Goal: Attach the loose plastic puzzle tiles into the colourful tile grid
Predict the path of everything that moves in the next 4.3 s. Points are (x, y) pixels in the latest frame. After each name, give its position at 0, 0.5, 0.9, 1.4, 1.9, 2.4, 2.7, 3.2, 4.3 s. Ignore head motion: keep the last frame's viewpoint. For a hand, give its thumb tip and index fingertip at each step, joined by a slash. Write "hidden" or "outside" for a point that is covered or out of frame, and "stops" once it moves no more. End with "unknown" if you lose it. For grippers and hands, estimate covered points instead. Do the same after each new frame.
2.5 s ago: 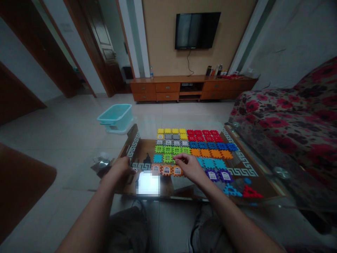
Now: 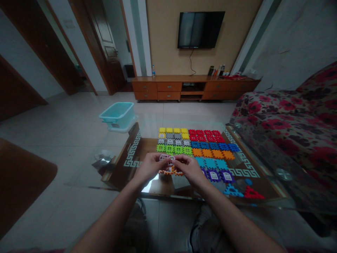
small white window-shaped plastic insert: (163, 157) (163, 155) (164, 155) (169, 154) hidden hidden hidden hidden (159, 153)
small white window-shaped plastic insert: (172, 160) (178, 156) (178, 155) (175, 156) (175, 156) (175, 157) (174, 158) (173, 160) hidden
left hand: (172, 159)/(173, 159) (164, 152)/(171, 153) (168, 156)/(166, 152) (172, 157)/(171, 151) (174, 162)/(173, 153) (173, 164)/(174, 154) (172, 164)/(172, 155) (169, 165)/(171, 158) (156, 157)/(157, 154)
right hand: (172, 161)/(173, 160) (177, 157)/(179, 156) (178, 155)/(180, 154) (176, 156)/(177, 154) (177, 156)/(178, 155) (176, 157)/(177, 156) (175, 158)/(177, 157) (174, 159)/(176, 159) (174, 158)/(174, 160)

